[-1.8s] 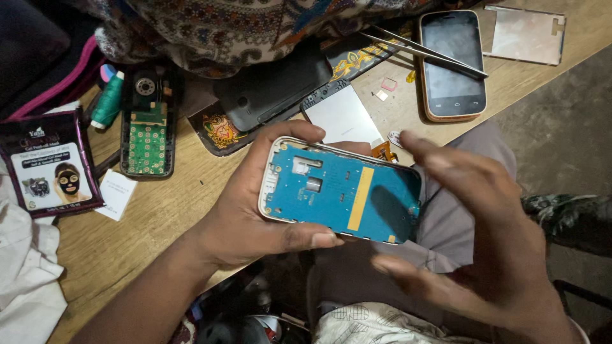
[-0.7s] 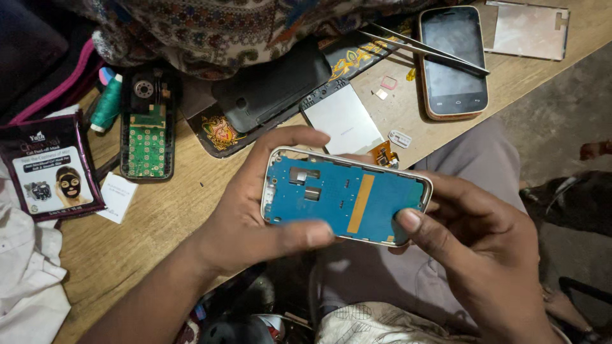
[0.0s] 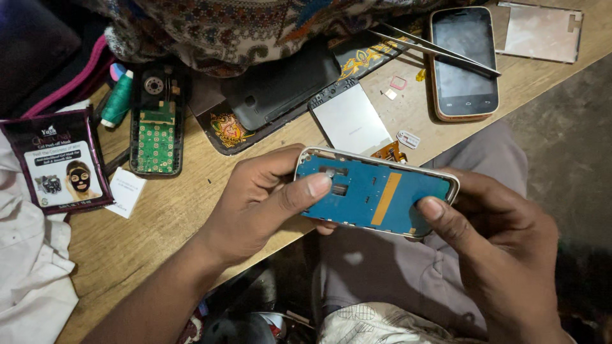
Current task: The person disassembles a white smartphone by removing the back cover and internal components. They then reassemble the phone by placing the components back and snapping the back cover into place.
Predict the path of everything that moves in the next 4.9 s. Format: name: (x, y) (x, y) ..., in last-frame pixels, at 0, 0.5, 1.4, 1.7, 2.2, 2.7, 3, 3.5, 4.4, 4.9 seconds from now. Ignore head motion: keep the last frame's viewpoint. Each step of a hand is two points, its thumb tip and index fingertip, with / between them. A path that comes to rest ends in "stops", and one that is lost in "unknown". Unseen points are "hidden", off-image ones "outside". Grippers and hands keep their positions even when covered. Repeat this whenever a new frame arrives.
white phone housing frame: (376, 192) (376, 191) (357, 177) (354, 179) (352, 181) (358, 178) (354, 190) (349, 196) (342, 196) (347, 187)
blue phone motherboard with metal shield: (374, 195) (373, 193) (357, 177) (354, 178) (354, 181) (473, 137) (407, 175) (383, 198) (373, 201) (496, 135)
left hand: (320, 176)/(341, 179) (317, 176)/(339, 183) (283, 155)/(315, 111) (280, 154)/(314, 108) (283, 153)/(321, 114) (289, 162)/(323, 114) (290, 165)/(330, 120) (291, 166)/(329, 128) (295, 151)/(328, 133) (291, 145)/(321, 122)
right hand: (431, 206)/(430, 181) (431, 203)/(428, 176) (421, 209)/(421, 154) (413, 211)/(418, 146) (357, 233)/(381, 156) (473, 160)/(484, 141) (454, 172)/(450, 160) (413, 186)/(412, 165) (401, 189)/(401, 172) (494, 162)/(482, 154)

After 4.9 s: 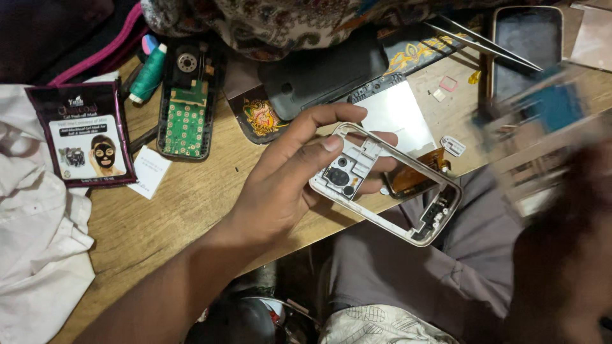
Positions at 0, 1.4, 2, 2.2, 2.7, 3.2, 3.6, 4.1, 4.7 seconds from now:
white phone housing frame: (385, 184) (383, 180) (378, 180) (379, 182) (380, 183) (382, 180) (382, 179) (380, 179) (379, 171)
blue phone motherboard with metal shield: (545, 143) (455, 142) (444, 187) (443, 185) (444, 190) (428, 158) (394, 172) (391, 173) (380, 168)
left hand: (332, 135)/(363, 112) (331, 137)/(362, 114) (329, 140)/(359, 114) (331, 138)/(361, 114) (334, 140)/(364, 115) (320, 150)/(364, 114) (317, 143)/(362, 113) (318, 138)/(358, 112) (318, 136)/(350, 105)
right hand: (540, 172)/(525, 161) (492, 183)/(501, 152) (495, 211)/(490, 179) (497, 212)/(488, 176) (501, 212)/(489, 175) (461, 188)/(477, 168) (414, 208)/(414, 195) (404, 215)/(402, 200) (388, 209)/(386, 186)

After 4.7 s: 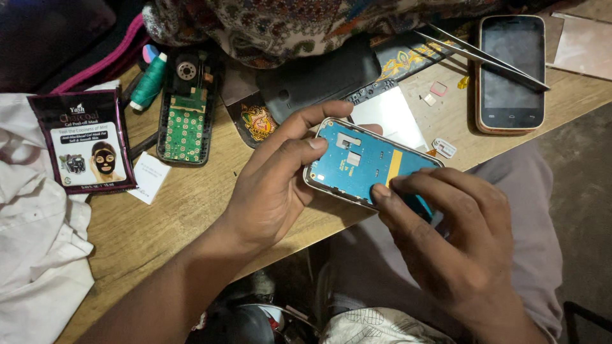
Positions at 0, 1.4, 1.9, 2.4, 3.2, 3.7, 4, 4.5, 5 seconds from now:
white phone housing frame: (374, 173) (379, 175) (376, 170) (376, 170) (385, 186) (374, 166) (372, 161) (382, 167) (381, 163)
blue phone motherboard with metal shield: (375, 170) (388, 166) (381, 167) (379, 168) (386, 187) (375, 166) (374, 161) (378, 173) (381, 167)
phone display panel with orange flex cable: (393, 129) (393, 129) (393, 129) (393, 129) (390, 146) (391, 180) (398, 166) stops
left hand: (315, 139)/(346, 110) (314, 130)/(351, 108) (315, 129)/(351, 106) (317, 129)/(352, 107) (325, 143)/(362, 115) (307, 128)/(342, 98) (299, 124)/(333, 88) (329, 144)/(351, 105) (338, 156)/(342, 101)
right hand: (383, 211)/(380, 187) (403, 222)/(404, 201) (393, 212)/(392, 197) (396, 215)/(392, 200) (440, 185)/(440, 147) (449, 164)/(429, 120) (473, 153)/(476, 108) (456, 166)/(437, 147) (479, 158)/(448, 128)

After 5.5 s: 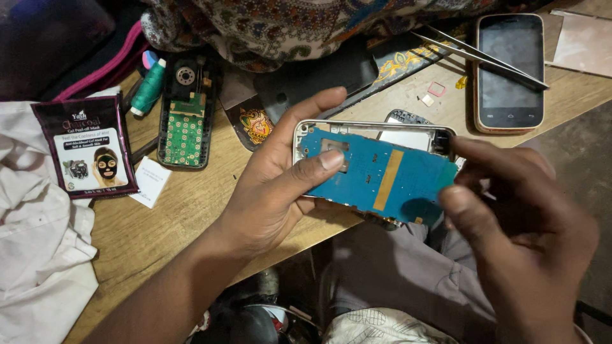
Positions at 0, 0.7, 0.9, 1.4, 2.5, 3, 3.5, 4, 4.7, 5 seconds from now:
white phone housing frame: (373, 166) (364, 154) (340, 142) (301, 140) (288, 140) stops
blue phone motherboard with metal shield: (377, 176) (369, 188) (432, 145) (503, 137) (374, 181) (342, 162) (319, 165) (354, 170) (350, 164) (348, 163)
phone display panel with orange flex cable: (397, 168) (397, 168) (397, 168) (397, 168) (397, 168) (397, 168) (398, 166) (398, 166) (398, 164) (409, 163)
left hand: (331, 155)/(340, 98) (317, 138)/(341, 110) (283, 108)/(323, 95) (285, 109)/(267, 84) (366, 207)/(377, 187) (334, 182)/(347, 159) (313, 175)/(345, 143) (360, 205)/(332, 174) (366, 200)/(336, 162) (367, 198)/(336, 166)
right hand: (447, 194)/(462, 150) (433, 206)/(434, 172) (501, 173)/(501, 136) (529, 183)/(510, 152) (411, 231)/(422, 192) (424, 217)/(415, 220) (400, 220)/(392, 216) (404, 218)/(397, 214) (394, 225)/(393, 217) (428, 216)/(421, 205)

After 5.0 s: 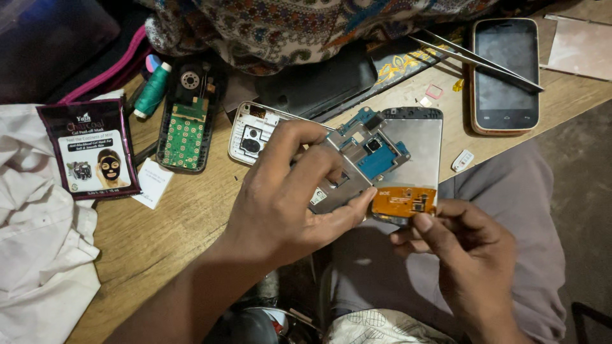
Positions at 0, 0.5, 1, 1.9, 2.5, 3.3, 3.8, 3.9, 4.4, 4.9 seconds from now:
blue phone motherboard with metal shield: (348, 166) (350, 170) (356, 174) (374, 181) (381, 183) (401, 200) (408, 195) (416, 197) (433, 198) (437, 196)
phone display panel with orange flex cable: (408, 166) (423, 165) (510, 175) (457, 258) (435, 195) (404, 191) (403, 186) (408, 188) (433, 190) (439, 188)
left hand: (366, 200)/(336, 169) (371, 209)/(336, 176) (366, 214)/(340, 178) (393, 227)/(363, 176) (394, 250)/(361, 190) (398, 275)/(373, 206) (415, 267)/(391, 202) (400, 240)/(385, 192) (370, 190)/(410, 215) (370, 196)/(404, 208)
right hand: (426, 218)/(419, 208) (451, 215)/(446, 193) (563, 230)/(575, 205) (538, 208)/(452, 201) (484, 209)/(473, 139) (459, 241)/(466, 155) (455, 203)/(454, 153) (468, 207)/(468, 152) (491, 207)/(502, 156) (513, 200)/(517, 153)

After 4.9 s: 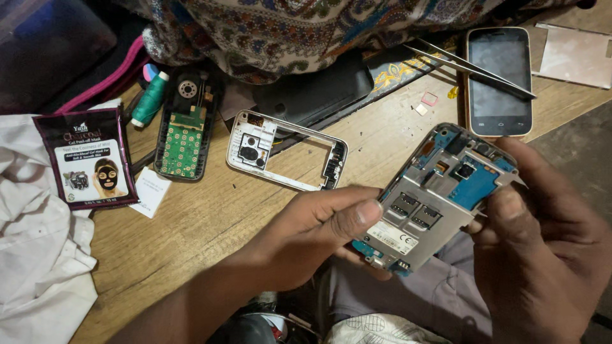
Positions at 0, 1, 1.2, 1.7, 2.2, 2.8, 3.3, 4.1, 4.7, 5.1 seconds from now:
blue phone motherboard with metal shield: (432, 201) (420, 206) (419, 204) (438, 205) (434, 204) (435, 202) (441, 206) (354, 168) (269, 120) (282, 122)
phone display panel with orange flex cable: (428, 195) (419, 202) (418, 201) (434, 200) (432, 197) (433, 198) (439, 201) (354, 168) (269, 120) (282, 122)
left hand: (367, 201)/(401, 212) (379, 214)/(401, 206) (379, 213)/(399, 206) (394, 236)/(406, 224) (375, 232)/(388, 205) (387, 241)/(406, 198) (361, 213)/(384, 209) (339, 172)/(352, 156) (256, 118)/(269, 95) (274, 128)/(279, 95)
right hand: (507, 204)/(510, 158) (471, 200)/(494, 153) (456, 209)/(488, 151) (492, 189)/(493, 150) (498, 194)/(491, 164) (481, 192)/(468, 165) (489, 222)/(471, 186) (484, 178)/(474, 148) (344, 151)/(340, 132) (336, 180)/(333, 155)

